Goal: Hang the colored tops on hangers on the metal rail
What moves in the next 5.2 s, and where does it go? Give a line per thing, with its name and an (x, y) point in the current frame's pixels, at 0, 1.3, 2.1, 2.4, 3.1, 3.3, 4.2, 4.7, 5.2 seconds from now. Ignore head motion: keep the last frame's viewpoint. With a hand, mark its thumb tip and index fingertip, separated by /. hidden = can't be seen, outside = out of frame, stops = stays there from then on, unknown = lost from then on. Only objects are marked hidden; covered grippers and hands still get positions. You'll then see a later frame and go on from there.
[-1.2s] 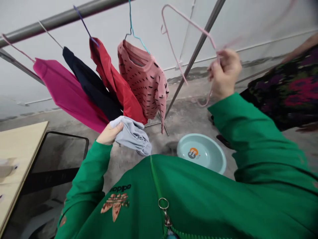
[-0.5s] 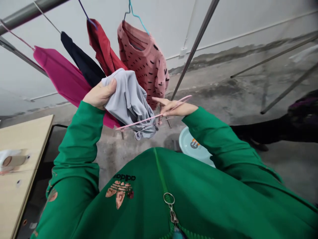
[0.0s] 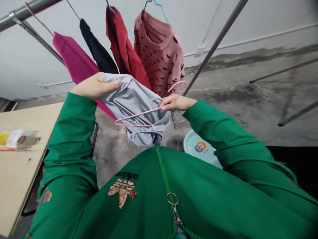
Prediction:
light grey top: (137, 110) (170, 112) (145, 100) (139, 103) (152, 116) (159, 112) (150, 107) (159, 106) (158, 112)
pink plastic hanger: (152, 114) (189, 88) (221, 52) (212, 54) (151, 92) (153, 93) (142, 81) (155, 90) (164, 88)
left hand: (124, 83)/(124, 88) (160, 100)/(165, 97) (158, 79)/(158, 67) (146, 85)/(147, 71) (117, 102)/(119, 97) (122, 101)/(126, 96) (115, 100)/(119, 90) (123, 106)/(127, 97) (115, 89)/(116, 88)
right hand: (160, 112)/(161, 113) (182, 91)/(187, 87) (161, 120)/(161, 114) (150, 123)/(149, 119) (190, 102)/(190, 101) (197, 93)/(197, 94) (195, 107)/(191, 101) (201, 98)/(202, 91) (211, 97)/(203, 100)

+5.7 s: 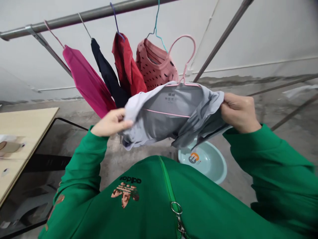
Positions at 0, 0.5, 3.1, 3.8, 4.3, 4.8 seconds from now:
light grey top: (171, 116) (186, 115) (171, 112) (173, 112) (173, 116) (171, 116)
pink plastic hanger: (180, 86) (204, 84) (173, 84) (188, 81) (181, 89) (171, 88)
left hand: (134, 124)/(135, 119) (130, 105)/(132, 101) (138, 94)/(136, 82) (116, 97)/(120, 93) (116, 93)/(121, 93) (133, 103)/(133, 106)
right hand: (222, 104)/(214, 106) (237, 105)/(231, 105) (212, 99)/(209, 104) (220, 101)/(221, 107) (218, 104)/(219, 108) (215, 99)/(216, 105)

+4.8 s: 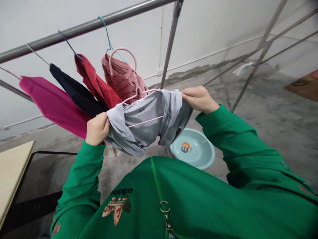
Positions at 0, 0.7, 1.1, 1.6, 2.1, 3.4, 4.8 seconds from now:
light grey top: (147, 121) (140, 118) (134, 115) (140, 115) (158, 123) (170, 132) (157, 138)
pink plastic hanger: (139, 96) (134, 91) (126, 93) (126, 91) (154, 91) (169, 118) (148, 154)
left hand: (109, 118)/(110, 121) (107, 116)/(110, 120) (99, 116)/(102, 119) (93, 113)/(96, 112) (116, 101)/(120, 103) (128, 94)/(123, 97) (147, 115)/(145, 115)
right hand: (176, 97)/(180, 101) (157, 91)/(160, 98) (170, 91)/(169, 85) (181, 91)/(177, 94) (195, 109)/(193, 112) (225, 128)/(222, 134) (212, 139)/(207, 142)

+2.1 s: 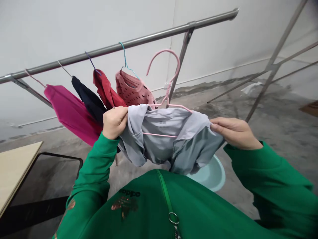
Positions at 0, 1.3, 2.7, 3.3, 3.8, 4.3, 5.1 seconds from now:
light grey top: (166, 138) (178, 148) (164, 153) (167, 162) (161, 150) (156, 145) (158, 141)
pink plastic hanger: (165, 106) (178, 133) (156, 170) (150, 170) (149, 165) (149, 160) (150, 153)
left hand: (128, 113)/(131, 114) (139, 108)/(135, 110) (154, 127)/(152, 127) unknown
right hand: (206, 127)/(203, 130) (238, 151)/(235, 157) (225, 162)/(220, 165) (222, 159)/(216, 161) (220, 159)/(216, 163) unknown

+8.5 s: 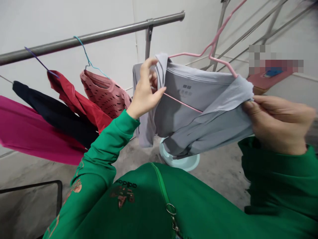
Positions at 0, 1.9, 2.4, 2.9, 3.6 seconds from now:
light grey top: (194, 110) (177, 116) (181, 99) (157, 104) (134, 95)
pink plastic hanger: (206, 58) (176, 66) (186, 47) (145, 55) (121, 58)
right hand: (241, 104)/(236, 102) (212, 97)/(208, 96) (218, 86)/(214, 85) (168, 77)/(167, 82) (140, 78)/(141, 82)

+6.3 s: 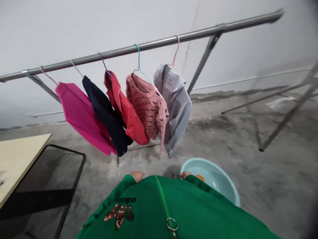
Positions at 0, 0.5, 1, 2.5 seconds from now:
light grey top: (175, 106) (175, 106) (175, 106) (163, 106)
pink plastic hanger: (174, 63) (174, 63) (174, 63) (166, 62)
left hand: (145, 181)/(145, 178) (75, 132)/(79, 135) unknown

